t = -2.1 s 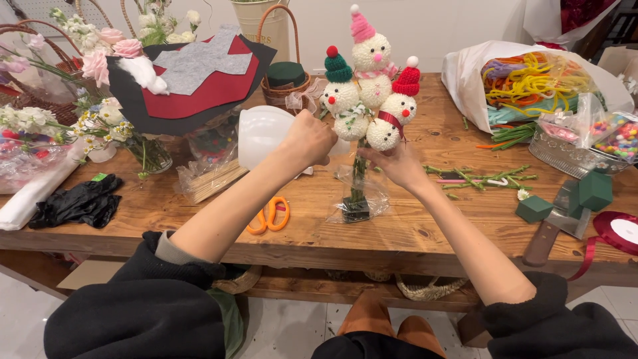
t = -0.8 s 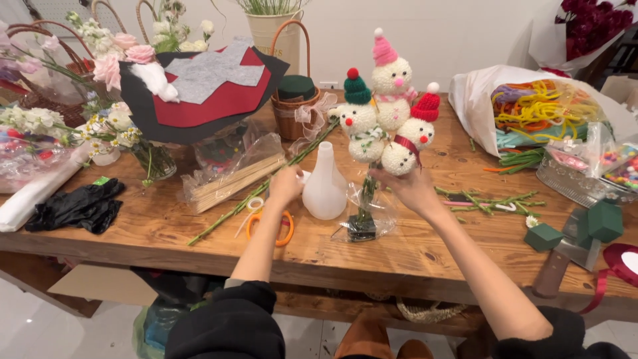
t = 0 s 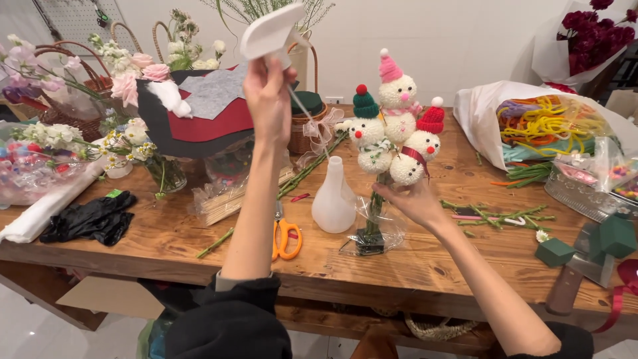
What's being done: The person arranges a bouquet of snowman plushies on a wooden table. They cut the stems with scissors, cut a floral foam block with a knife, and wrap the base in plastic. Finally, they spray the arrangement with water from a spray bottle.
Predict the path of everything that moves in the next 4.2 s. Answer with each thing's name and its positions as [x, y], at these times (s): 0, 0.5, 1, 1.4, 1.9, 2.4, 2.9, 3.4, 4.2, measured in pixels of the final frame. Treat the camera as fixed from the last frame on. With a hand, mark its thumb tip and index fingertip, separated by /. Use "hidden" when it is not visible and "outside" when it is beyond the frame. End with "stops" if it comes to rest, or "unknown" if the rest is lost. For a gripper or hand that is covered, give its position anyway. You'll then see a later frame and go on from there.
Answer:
white trigger spray head with tube: [272, 35] [319, 82] [331, 142] [334, 147] [333, 147] [336, 148] stops
left hand: [276, 58]/[270, 37] [322, 98]/[313, 80] [335, 155]/[327, 142] [335, 159]/[331, 147] [344, 159]/[329, 156] [341, 169]/[331, 158] [343, 167]/[328, 155] [353, 165]/[334, 157] [342, 167]/[336, 157]

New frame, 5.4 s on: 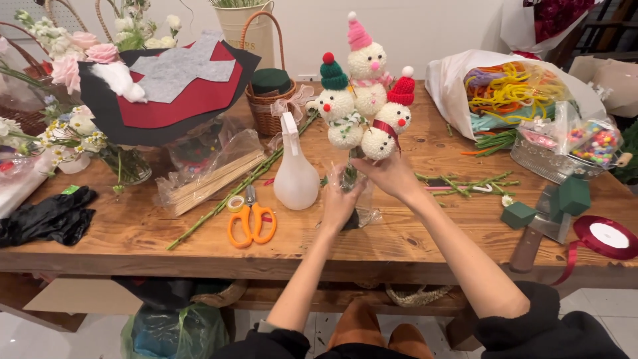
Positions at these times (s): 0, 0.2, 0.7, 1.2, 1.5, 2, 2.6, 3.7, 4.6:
snowman bouquet: [363, 128] [357, 127] [400, 102] [489, 153] [489, 162] [389, 152] [376, 154] [371, 159] [358, 162]
left hand: [370, 181]/[353, 165] [371, 167]/[365, 154] [422, 147]/[415, 168] [506, 204]/[497, 216] [501, 214]/[498, 214] [400, 179]/[398, 190] [389, 208]/[389, 194] [381, 201]/[371, 220] [386, 203]/[387, 218]
right hand: [350, 160]/[366, 150] [343, 169]/[361, 143] [457, 225]/[437, 218] [483, 255]/[441, 245] [451, 260]/[429, 259] [380, 207]/[396, 176] [371, 191]/[371, 184] [369, 189]/[368, 177] [382, 211]/[377, 197]

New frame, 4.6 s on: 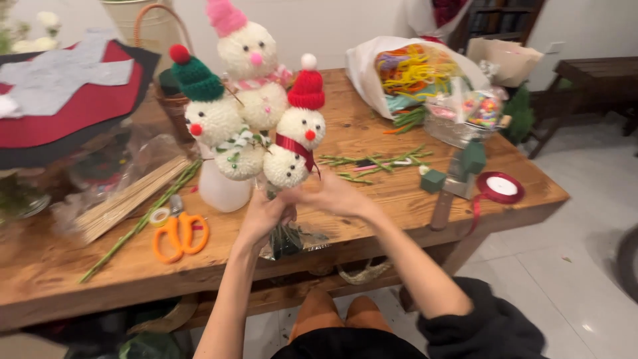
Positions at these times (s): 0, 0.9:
snowman bouquet: [261, 148] outside
translucent white spray bottle body: [223, 185] [200, 204]
left hand: [296, 185]/[300, 200] [10, 344]/outside
right hand: [293, 193]/[288, 181] [169, 187]/[179, 148]

